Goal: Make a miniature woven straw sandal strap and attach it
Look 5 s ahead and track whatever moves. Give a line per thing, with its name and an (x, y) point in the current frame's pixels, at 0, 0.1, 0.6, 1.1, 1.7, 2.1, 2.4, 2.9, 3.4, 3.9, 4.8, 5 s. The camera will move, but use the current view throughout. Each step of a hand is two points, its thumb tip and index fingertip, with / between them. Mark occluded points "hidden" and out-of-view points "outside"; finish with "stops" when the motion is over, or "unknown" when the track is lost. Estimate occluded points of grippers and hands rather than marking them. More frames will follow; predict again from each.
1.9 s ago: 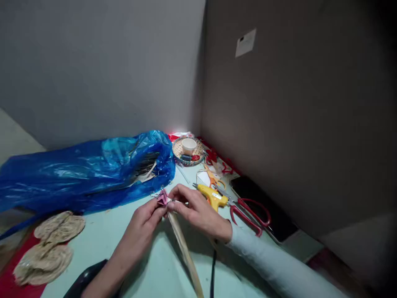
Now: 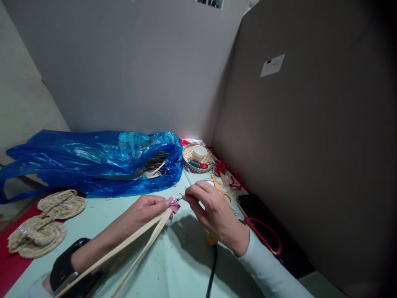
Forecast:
pink binder clip: (174, 205) (177, 213) (173, 196) (180, 221) (173, 193) (174, 190) (175, 192) (169, 196) (169, 194) (173, 193) (182, 197) (178, 198)
bunch of straw strips: (140, 238) (143, 247) (138, 238) (143, 255) (153, 235) (162, 237) (161, 237) (176, 241) (167, 244) (164, 240) (169, 235) (175, 239)
left hand: (176, 199)/(169, 221) (181, 206)/(172, 226) (173, 194)/(173, 207) (181, 219)/(176, 235) (176, 195)/(178, 201) (175, 198)/(179, 196) (178, 201)/(181, 198) (176, 204)/(177, 198) (181, 195)/(175, 201) (178, 195)/(169, 206) (180, 205)/(182, 211) (182, 207)/(186, 203)
right hand: (185, 197)/(186, 204) (185, 196)/(186, 202) (186, 195)/(186, 202) (182, 203)/(179, 210) (184, 197)/(180, 200) (172, 206)/(173, 201) (171, 212)/(176, 200) (178, 210)/(172, 209) (174, 213)/(169, 214) (174, 209)/(175, 213) (171, 205)/(186, 201) (178, 196)/(184, 199)

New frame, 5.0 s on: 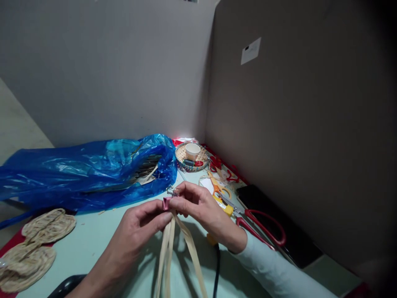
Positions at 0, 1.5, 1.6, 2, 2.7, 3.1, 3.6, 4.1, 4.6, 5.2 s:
pink binder clip: (170, 201) (171, 196) (171, 197) (171, 196) (169, 199) (165, 198) (163, 196) (164, 198) (164, 198) (168, 203)
bunch of straw strips: (169, 247) (171, 249) (171, 249) (167, 250) (169, 248) (159, 248) (159, 244) (152, 249) (147, 248) (155, 238)
left hand: (174, 210)/(179, 205) (172, 207)/(166, 214) (170, 207)/(163, 217) (164, 201)/(161, 212) (169, 203)/(170, 206) (166, 203)/(164, 208) (169, 204)/(170, 199) (172, 208)/(172, 200) (169, 204)/(171, 203) (169, 211)/(170, 217)
right hand: (167, 200)/(176, 201) (168, 205)/(174, 212) (170, 206)/(176, 212) (169, 207)/(174, 216) (168, 208)/(175, 221) (164, 209)/(172, 218) (168, 207)/(170, 213) (171, 207)/(170, 215) (170, 206)/(172, 216) (169, 217)/(164, 224)

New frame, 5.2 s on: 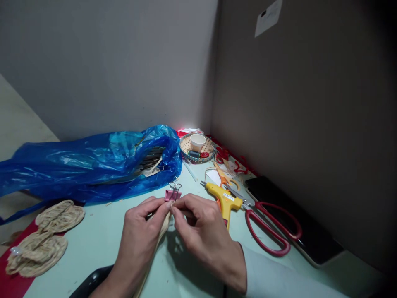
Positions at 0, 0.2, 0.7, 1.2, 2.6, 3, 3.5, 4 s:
pink binder clip: (173, 195) (172, 192) (173, 195) (174, 194) (179, 188) (162, 209) stops
bunch of straw strips: (161, 232) (175, 243) (172, 247) (175, 246) (181, 242) (175, 262) (176, 258) (162, 227)
left hand: (174, 204)/(176, 210) (174, 199)/(175, 200) (180, 204)/(166, 211) (175, 203)/(168, 208) (176, 217)/(186, 211) (170, 210)/(173, 213) (165, 209)/(165, 225) (168, 212)/(165, 215)
right hand: (175, 210)/(170, 217) (177, 209)/(174, 216) (171, 203)/(174, 206) (170, 201)/(179, 207) (175, 195)/(184, 200) (157, 228)/(164, 221) (166, 215)/(168, 228) (163, 243)/(161, 253)

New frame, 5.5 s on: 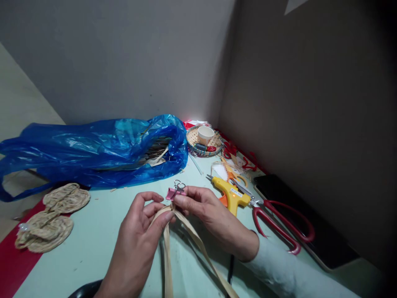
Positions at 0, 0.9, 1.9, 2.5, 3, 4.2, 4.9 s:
pink binder clip: (176, 194) (175, 197) (171, 203) (147, 174) (146, 148) (174, 181) (174, 181)
bunch of straw strips: (171, 240) (166, 244) (165, 246) (163, 262) (169, 225) (170, 215) (161, 212)
left hand: (174, 204)/(161, 199) (168, 208)/(164, 226) (171, 198)/(170, 189) (153, 168)/(151, 166) (156, 144)/(152, 141) (182, 186)/(176, 197) (184, 186)/(179, 192)
right hand: (171, 197)/(180, 207) (167, 206)/(177, 209) (161, 215)/(168, 230) (157, 232)/(166, 242) (160, 221)/(169, 205) (174, 201)/(178, 204) (181, 190)/(178, 203)

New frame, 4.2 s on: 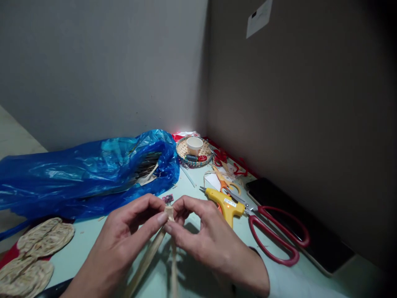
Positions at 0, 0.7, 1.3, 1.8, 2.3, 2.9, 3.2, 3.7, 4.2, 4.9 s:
bunch of straw strips: (161, 244) (151, 243) (177, 239) (173, 257) (183, 262) (130, 273) (175, 224) (116, 286) (176, 218) (176, 244)
left hand: (171, 210)/(167, 222) (173, 209)/(170, 216) (174, 213)/(172, 202) (176, 224)/(162, 201) (191, 222)/(194, 231) (179, 219)/(173, 241) (175, 223)/(176, 243) (173, 219)/(165, 242) (177, 222)/(182, 238) (172, 209)/(170, 206)
right hand: (165, 227)/(170, 229) (172, 213)/(170, 228) (172, 210)/(176, 224) (163, 222)/(165, 226) (176, 212)/(184, 226) (182, 221)/(173, 227) (176, 221)/(187, 240) (176, 223)/(178, 234) (173, 207)/(183, 226) (162, 226)/(172, 219)

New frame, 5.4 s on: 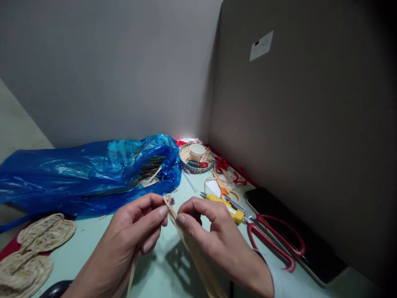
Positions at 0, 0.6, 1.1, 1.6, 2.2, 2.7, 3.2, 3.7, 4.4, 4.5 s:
bunch of straw strips: (186, 238) (183, 236) (174, 216) (170, 214) (176, 251) (183, 248) (172, 218) (202, 248) (185, 252) (183, 252)
left hand: (174, 203)/(170, 209) (172, 200)/(172, 208) (168, 200)/(168, 207) (173, 206)/(171, 204) (177, 210)/(172, 202) (180, 214)/(177, 225) (170, 248)/(194, 225) (188, 211)/(191, 214) (173, 206)/(164, 231) (173, 205)/(163, 231)
right hand: (177, 217)/(178, 229) (179, 220)/(180, 228) (183, 217)/(182, 226) (174, 226)/(171, 228) (172, 219)/(174, 222) (181, 206)/(185, 213) (184, 200)/(191, 208) (179, 208)/(185, 216) (178, 227)/(179, 238) (181, 225)/(182, 238)

